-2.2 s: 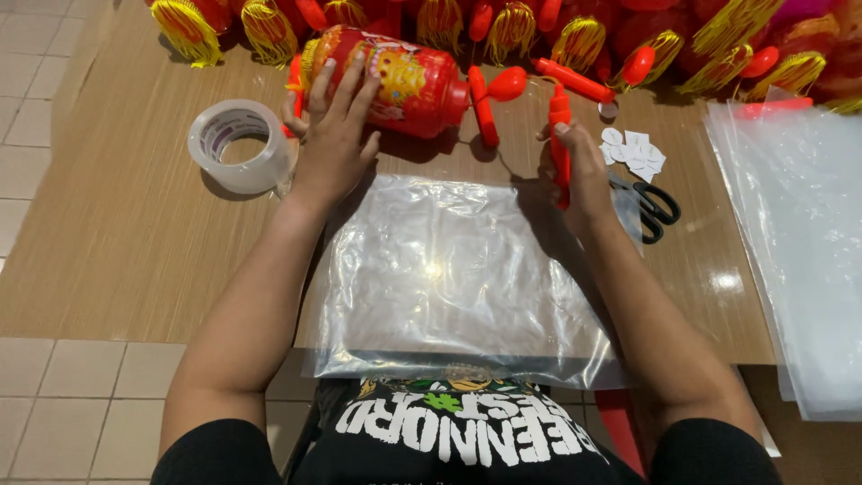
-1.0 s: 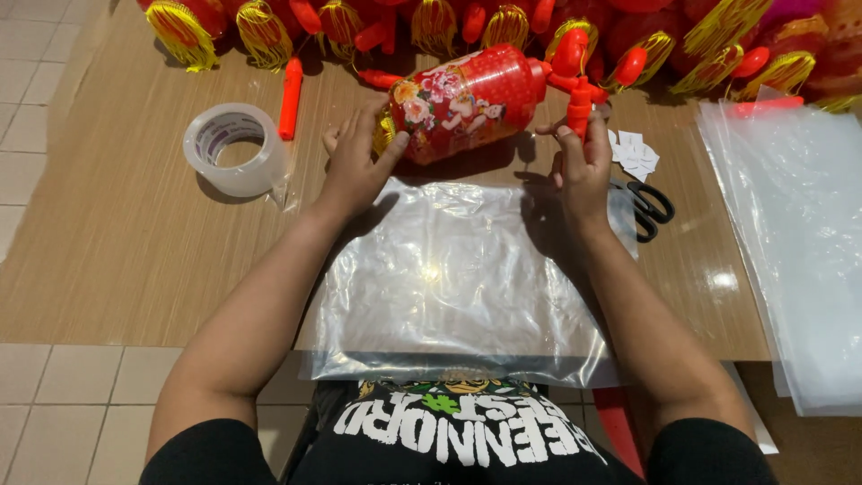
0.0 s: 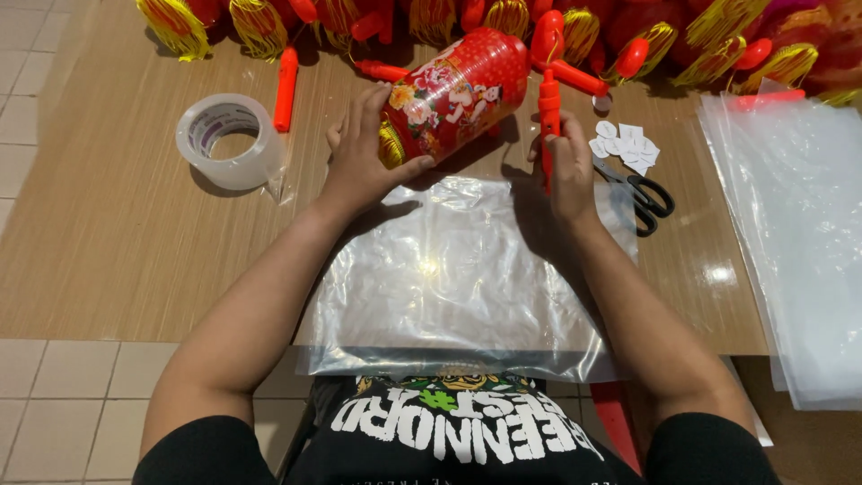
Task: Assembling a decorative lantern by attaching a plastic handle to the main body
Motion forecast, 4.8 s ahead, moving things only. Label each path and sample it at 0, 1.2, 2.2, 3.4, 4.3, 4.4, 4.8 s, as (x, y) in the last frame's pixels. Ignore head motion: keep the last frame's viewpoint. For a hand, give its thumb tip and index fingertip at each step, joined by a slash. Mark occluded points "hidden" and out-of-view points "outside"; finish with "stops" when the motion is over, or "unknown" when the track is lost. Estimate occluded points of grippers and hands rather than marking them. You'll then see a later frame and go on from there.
red decorated lantern with gold tassel: (455, 96) (445, 100) (421, 93) (376, 75) stops
red plastic handle tube: (550, 135) (526, 137) (520, 136) (474, 171) (464, 177) stops
red plastic handle cap: (550, 89) (517, 107) (505, 103) (451, 146) (443, 152) stops
left hand: (430, 163)/(391, 87) (428, 165)/(387, 84) (404, 145)/(364, 70) (454, 150)/(457, 152) (456, 150)/(465, 146) stops
right hand: (551, 136)/(540, 122) (522, 139)/(516, 143) (514, 142)/(503, 129) (471, 180)/(454, 160) (456, 184)/(454, 169) stops

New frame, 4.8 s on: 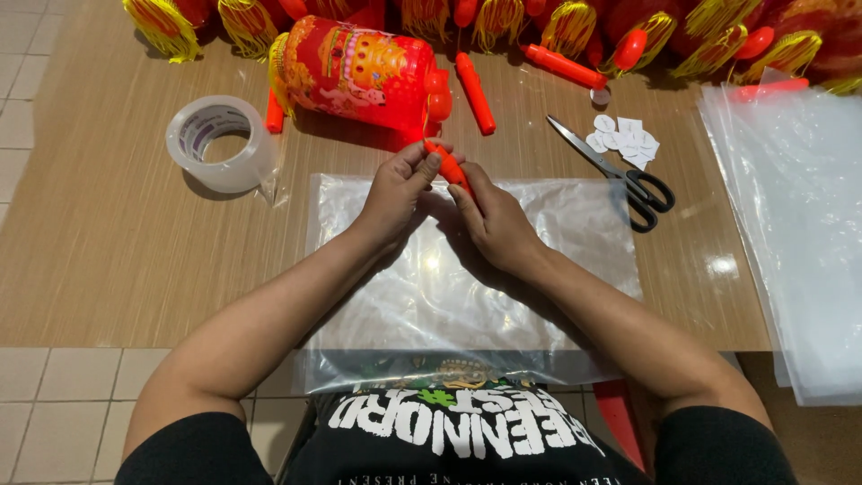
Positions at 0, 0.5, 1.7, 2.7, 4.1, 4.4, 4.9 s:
left hand: (446, 149)/(457, 143) (446, 147)/(456, 143) (446, 146)/(457, 145) (426, 138)/(428, 137) (440, 150)/(433, 146) (438, 147)/(430, 149) (452, 160)/(448, 144)
right hand: (448, 186)/(446, 170) (449, 187)/(448, 170) (454, 176)/(442, 184) (452, 193)/(447, 181) (467, 190)/(475, 168) (457, 185)/(460, 162) (456, 184)/(458, 157)

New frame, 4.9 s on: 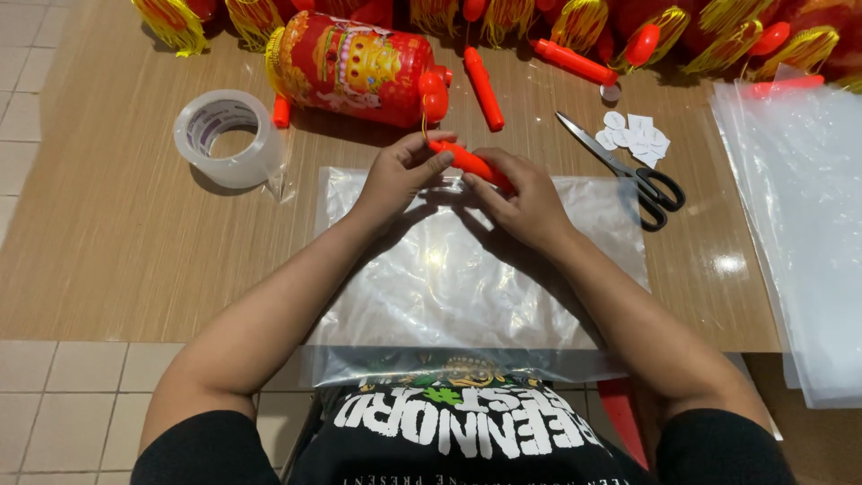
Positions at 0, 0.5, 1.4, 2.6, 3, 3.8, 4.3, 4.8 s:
red plastic handle tube: (480, 168) (481, 174) (480, 174) (492, 164) (490, 166) (515, 165) (498, 190) (726, 99)
red plastic handle cap: (440, 147) (434, 148) (432, 152) (415, 154) (432, 202) stops
blue and silver AA battery: hidden hidden hidden (466, 144) (461, 158) (466, 170) (469, 191) (710, 93)
left hand: (462, 156)/(458, 140) (450, 144)/(447, 153) (456, 154)/(452, 153) (440, 156)/(424, 162) (464, 169)/(460, 144) (459, 172)/(452, 158) (479, 196)/(471, 185) (467, 183)/(465, 172)
right hand: (466, 181)/(469, 154) (466, 181)/(471, 158) (463, 181)/(466, 151) (475, 172)/(488, 146) (481, 178)/(480, 148) (480, 180)/(489, 153) (473, 215)/(469, 180) (689, 94)/(701, 103)

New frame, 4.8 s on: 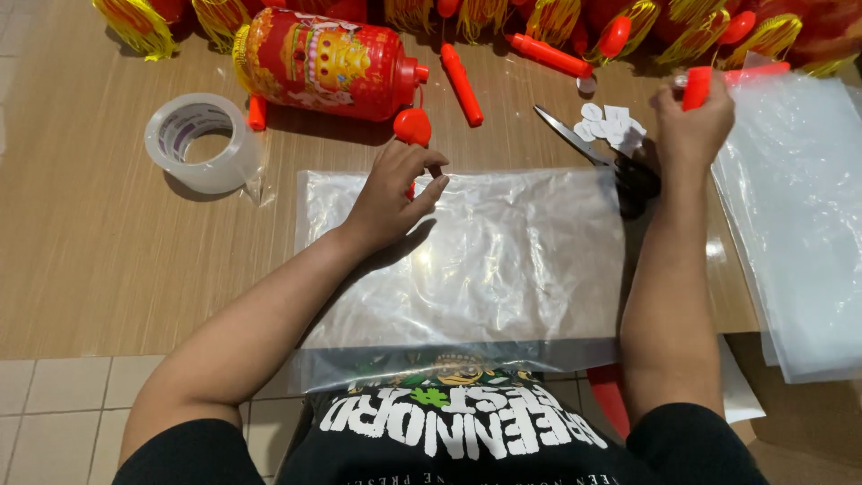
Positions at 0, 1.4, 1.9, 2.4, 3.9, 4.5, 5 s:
red plastic handle tube: (696, 89) (488, 181) (479, 162) (507, 137) (486, 149) stops
red plastic handle cap: (409, 191) (409, 191) (409, 191) (409, 191) (419, 205) (422, 202) (429, 175)
blue and silver AA battery: (680, 84) (684, 124) stops
blue and silver AA battery: hidden hidden hidden (423, 140) (721, 115) (695, 130) (690, 131)
left hand: (446, 181)/(444, 170) (461, 205)/(459, 167) (456, 205)/(450, 190) (425, 157)/(424, 158) (411, 212)/(423, 202) (422, 213)/(419, 200) (425, 184)/(431, 171)
right hand: (661, 85)/(673, 93) (488, 197)/(484, 170) (485, 174)/(490, 145) (500, 153)/(522, 138) (717, 119)/(745, 101) (686, 136)/(709, 115) (696, 105)/(748, 88)

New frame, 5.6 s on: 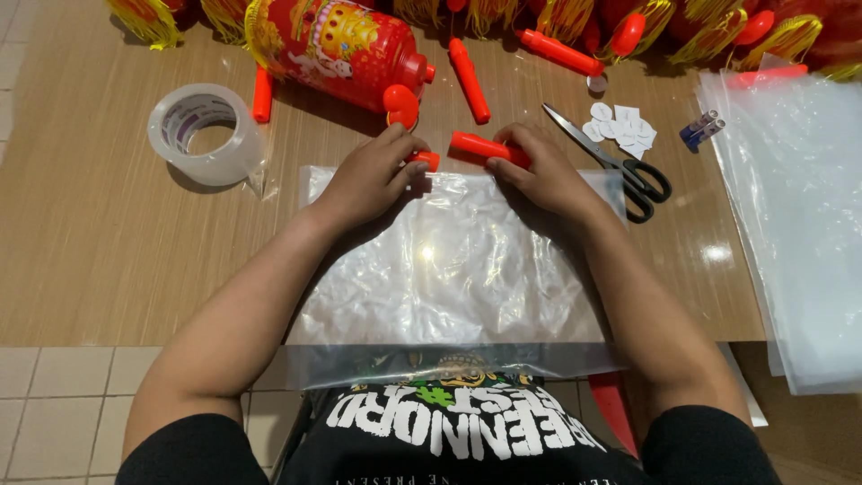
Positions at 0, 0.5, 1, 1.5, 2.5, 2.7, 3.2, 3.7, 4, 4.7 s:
red plastic handle tube: (489, 150) (482, 158) (481, 159) (479, 165) (488, 167) (477, 168) (479, 162) (484, 153) (484, 152) (483, 161)
left hand: (427, 165)/(428, 153) (428, 162)/(429, 152) (428, 163)/(429, 156) (427, 160)/(427, 153) (431, 163)/(434, 147) (432, 164)/(436, 147) (429, 156)/(430, 140) stops
right hand: (490, 162)/(494, 139) (487, 175)/(481, 148) (485, 172)/(481, 148) (476, 181)/(471, 161) (482, 181)/(487, 166) (487, 170)/(486, 182) (492, 168)/(492, 166) (496, 155)/(493, 155) (493, 165)/(496, 149) (493, 157)/(491, 166)

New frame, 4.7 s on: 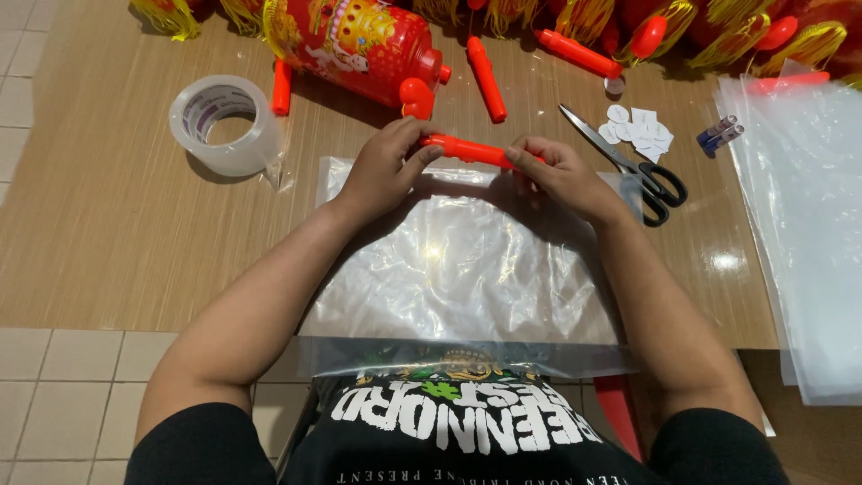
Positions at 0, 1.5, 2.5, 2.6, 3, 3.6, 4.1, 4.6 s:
red decorated lantern with gold tassel: (353, 43) (335, 61) (454, 177) (429, 146) (417, 161) (424, 157) (423, 139) (423, 139)
red plastic handle tube: (500, 158) (561, 120) (556, 78) (554, 71) (505, 159) (511, 188) stops
red plastic handle cap: (439, 144) (512, 71) (489, 113) (487, 117) (480, 129) (494, 139) stops
left hand: (442, 148)/(442, 135) (375, 87)/(385, 53) (427, 203)/(424, 91) (394, 144)/(441, 102) (415, 113)/(405, 110) (370, 90)/(376, 88) (383, 136)/(370, 98) (386, 136)/(368, 98)
right hand: (509, 154)/(507, 163) (587, 117)/(556, 138) (602, 41)/(539, 53) (574, 64)/(541, 78) (510, 162)/(516, 172) (509, 158)/(523, 130) (524, 156)/(534, 128) (521, 157)/(532, 129)

